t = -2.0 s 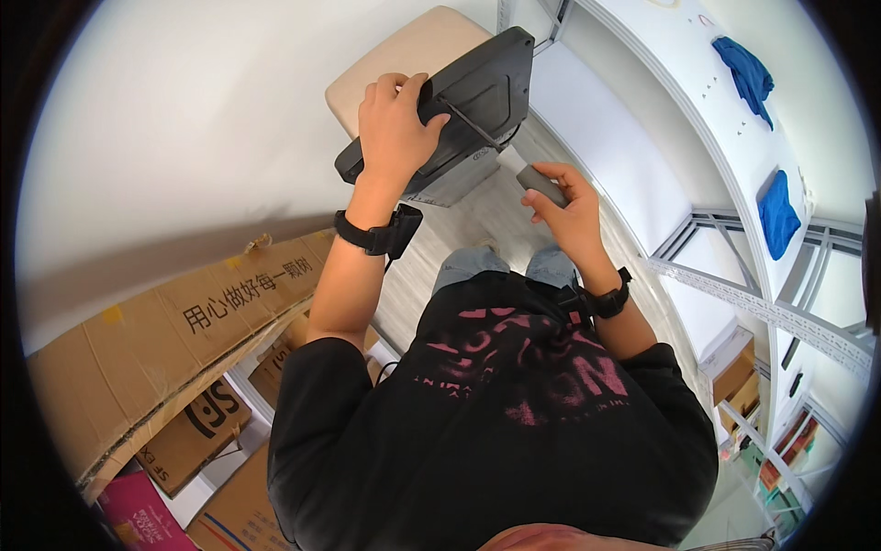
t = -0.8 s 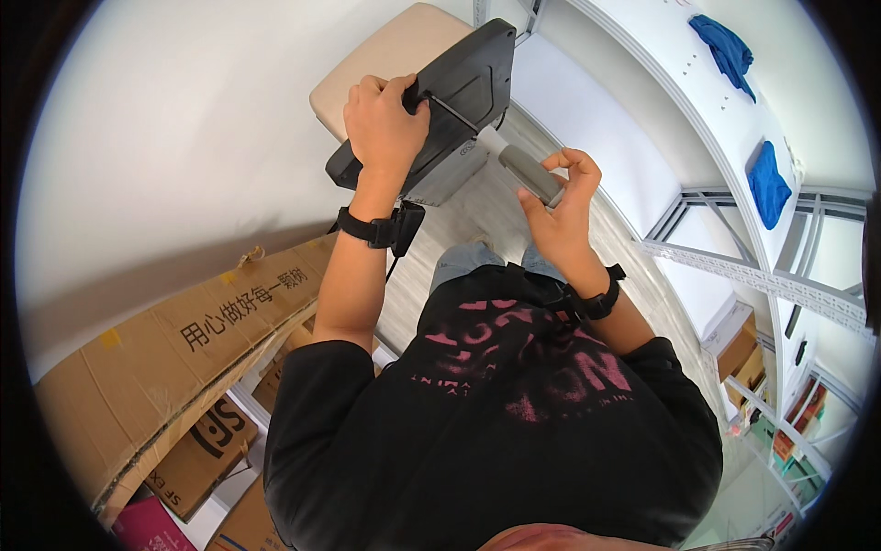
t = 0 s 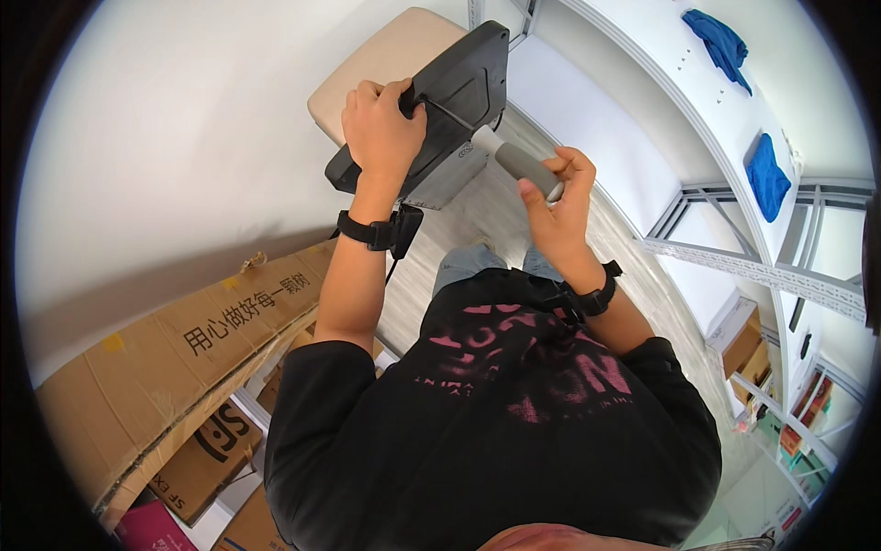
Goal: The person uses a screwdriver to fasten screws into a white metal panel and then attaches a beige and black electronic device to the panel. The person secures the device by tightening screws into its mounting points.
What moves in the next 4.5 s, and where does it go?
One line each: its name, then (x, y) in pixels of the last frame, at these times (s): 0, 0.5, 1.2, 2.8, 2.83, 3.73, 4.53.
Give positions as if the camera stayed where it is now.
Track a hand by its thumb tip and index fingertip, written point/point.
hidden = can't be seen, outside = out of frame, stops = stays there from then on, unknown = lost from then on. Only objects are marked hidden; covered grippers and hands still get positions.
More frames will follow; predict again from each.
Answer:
gray-handled screwdriver: (501, 152) (501, 149) (568, 161) (730, 128) (728, 126) (652, 117) (564, 113)
small metal screw: hidden hidden hidden (700, 60) (696, 57) (572, 75) hidden
left hand: (416, 105)/(407, 84) (416, 104)/(407, 84) (423, 100)/(412, 75) (696, 55)/(698, 59) (692, 52)/(694, 56) (565, 69)/(568, 74) (484, 48)/(483, 24)
right hand: (529, 171)/(555, 145) (525, 176)/(547, 151) (600, 181)/(588, 166) (741, 148)/(736, 134) (739, 144)/(733, 130) (672, 133)/(663, 115) (581, 131)/(574, 115)

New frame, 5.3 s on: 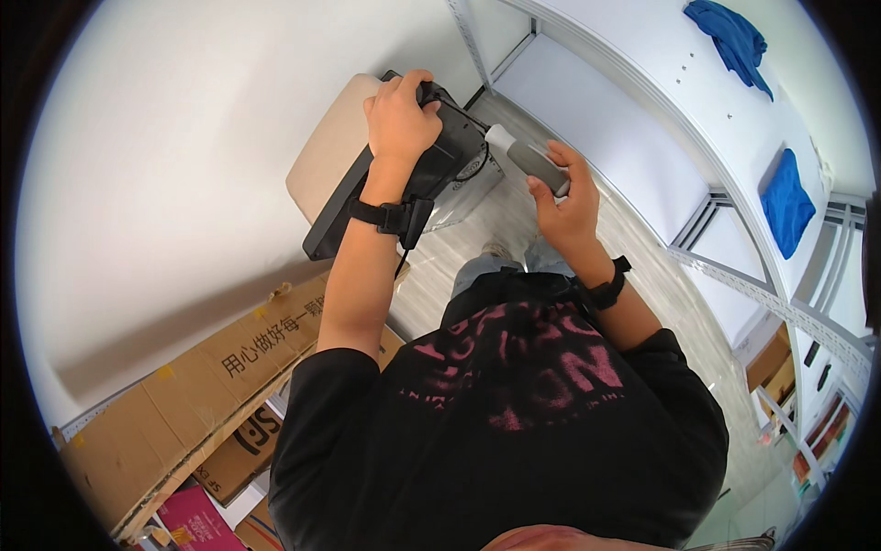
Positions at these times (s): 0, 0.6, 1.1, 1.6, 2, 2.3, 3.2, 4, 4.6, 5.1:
gray-handled screwdriver: (511, 147) (511, 145) (511, 145) (518, 142) (514, 142) (514, 144) (517, 151) (680, 196) (745, 202) (721, 166)
small metal screw: (730, 116) (730, 116) (730, 116) (730, 116) (730, 116) (730, 116) (730, 116) (730, 116) (724, 116) (687, 88)
left hand: (431, 104)/(428, 79) (432, 102)/(429, 78) (432, 103)/(430, 81) (435, 104)/(432, 81) (436, 103)/(432, 79) (435, 105)/(431, 81) (435, 103)/(430, 83) (629, 107)/(628, 93) (721, 122)/(719, 115) (676, 81)/(682, 88)
right hand: (531, 178)/(551, 149) (535, 167)/(566, 139) (542, 168)/(571, 141) (542, 166)/(567, 141) (537, 168)/(566, 139) (538, 174)/(560, 144) (540, 171)/(539, 169) (689, 226)/(679, 203) (752, 222)/(745, 205) (738, 178)/(722, 167)

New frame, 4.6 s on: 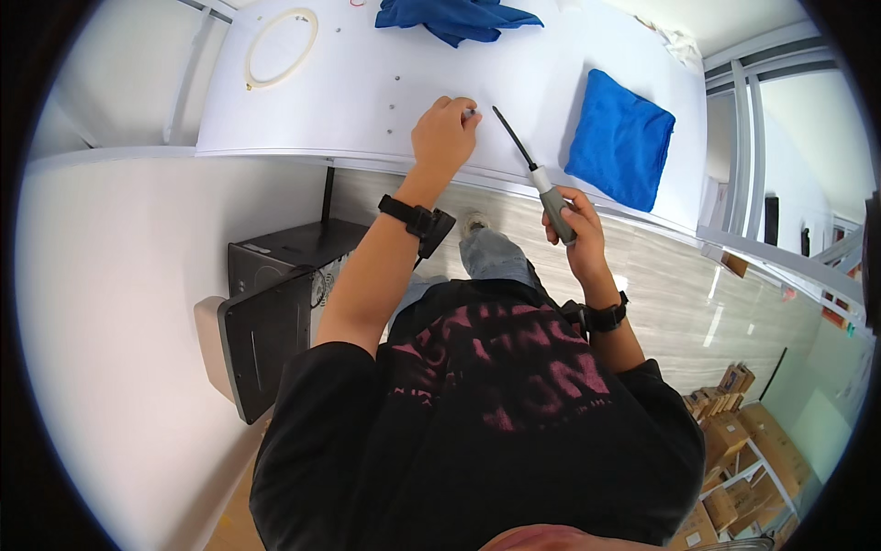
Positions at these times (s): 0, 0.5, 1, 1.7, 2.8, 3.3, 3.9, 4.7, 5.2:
gray-handled screwdriver: (546, 190) (478, 187) (396, 233) (360, 322) (328, 303) stops
small metal screw: (471, 112) (381, 148) (312, 243) (301, 307) hidden hidden hidden hidden hidden
left hand: (475, 117)/(469, 110) (371, 147)/(385, 145) (306, 242)/(317, 238) (296, 305)/(307, 300) (262, 291)/(260, 292) (265, 288)/(263, 290) stops
right hand: (565, 209)/(550, 192) (502, 189)/(486, 181) (415, 233)/(407, 223) (370, 327)/(368, 317) (337, 311)/(337, 300) (338, 312)/(342, 292) (339, 311)/(343, 296) (334, 305)/(341, 303) (331, 310)/(339, 302)

